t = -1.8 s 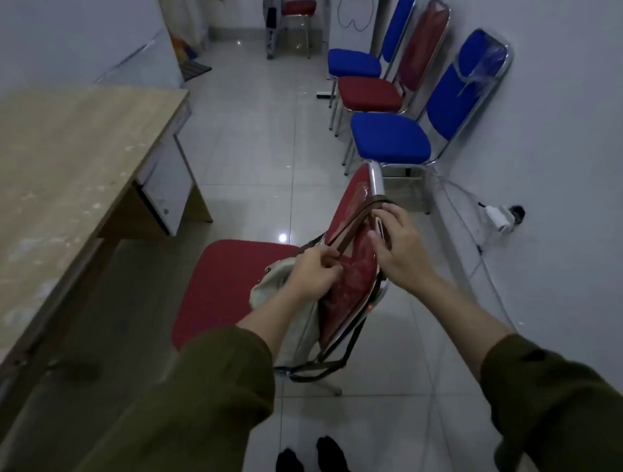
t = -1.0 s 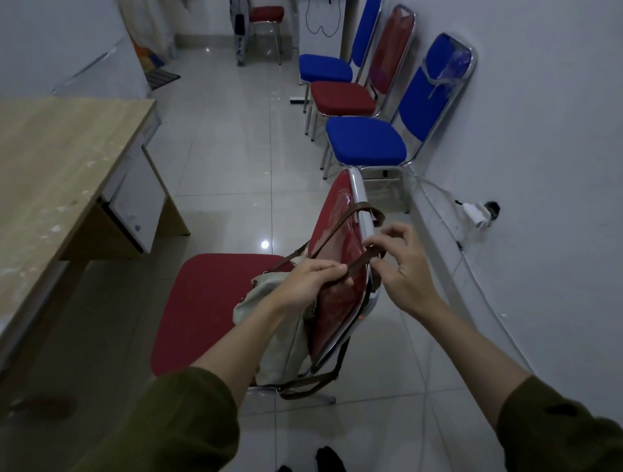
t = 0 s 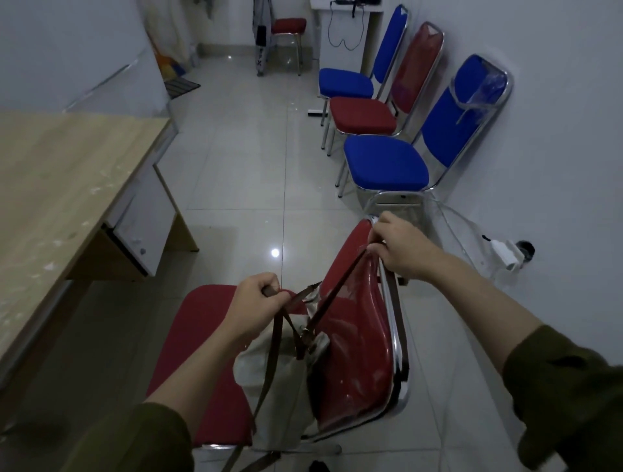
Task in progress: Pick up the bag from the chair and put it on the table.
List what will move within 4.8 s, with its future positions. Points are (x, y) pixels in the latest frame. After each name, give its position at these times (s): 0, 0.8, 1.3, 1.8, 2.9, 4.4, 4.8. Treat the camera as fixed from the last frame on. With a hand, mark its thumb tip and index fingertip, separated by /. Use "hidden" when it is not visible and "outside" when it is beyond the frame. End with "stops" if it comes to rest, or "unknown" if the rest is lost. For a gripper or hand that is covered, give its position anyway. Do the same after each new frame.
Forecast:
beige bag with brown straps: (279, 381) (228, 351) (127, 429) (167, 401) (41, 450) hidden hidden
left hand: (286, 292)/(274, 298) (124, 251)/(129, 273) (180, 360)/(192, 363) (201, 338)/(205, 333) (130, 332)/(144, 327) unknown
right hand: (365, 242)/(369, 242) (266, 230)/(266, 221) (203, 325)/(193, 347) (193, 370)/(223, 327) (216, 355)/(201, 335) outside unknown

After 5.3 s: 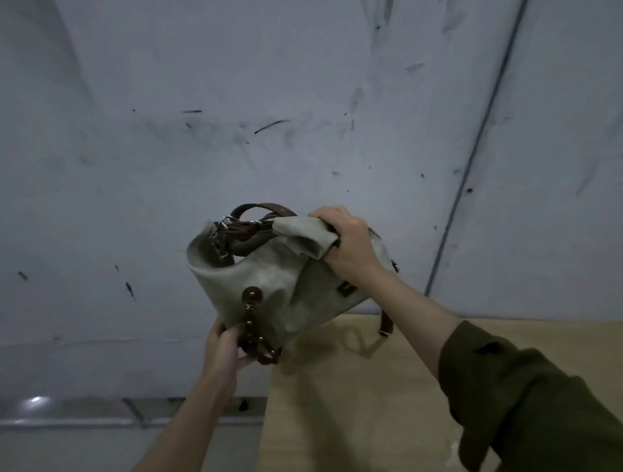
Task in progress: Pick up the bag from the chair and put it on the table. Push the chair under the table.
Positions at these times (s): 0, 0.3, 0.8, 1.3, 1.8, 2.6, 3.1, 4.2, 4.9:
beige bag with brown straps: (284, 280) (254, 290) (363, 310) (362, 310) (361, 318) (386, 385) stops
left hand: (243, 326)/(242, 309) (210, 335)/(210, 319) (306, 315)/(305, 315) (307, 314)/(307, 322) (299, 335)/(295, 338) outside unknown
right hand: (317, 240)/(307, 221) (291, 249)/(283, 231) (384, 289)/(386, 270) (414, 307)/(408, 320) (415, 315)/(412, 326) outside unknown

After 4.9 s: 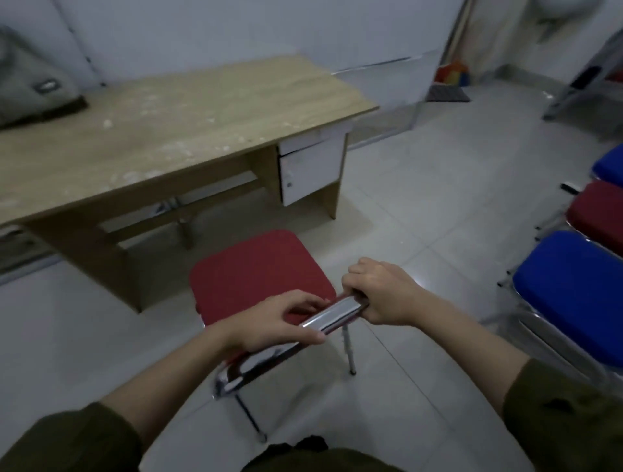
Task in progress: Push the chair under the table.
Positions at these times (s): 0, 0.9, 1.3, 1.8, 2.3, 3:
red chair with chrome frame: (282, 336) (295, 306) (258, 255) (192, 210) (168, 170) (163, 161)
left hand: (330, 334)/(332, 301) (229, 293)/(230, 314) (214, 230)/(210, 257) (143, 186)/(144, 209) (117, 139)/(121, 161) (126, 131)/(133, 156)
right hand: (354, 303)/(354, 297) (319, 297)/(315, 275) (290, 244)/(285, 222) (228, 205)/(224, 183) (195, 164)/(193, 145) (166, 140)/(179, 138)

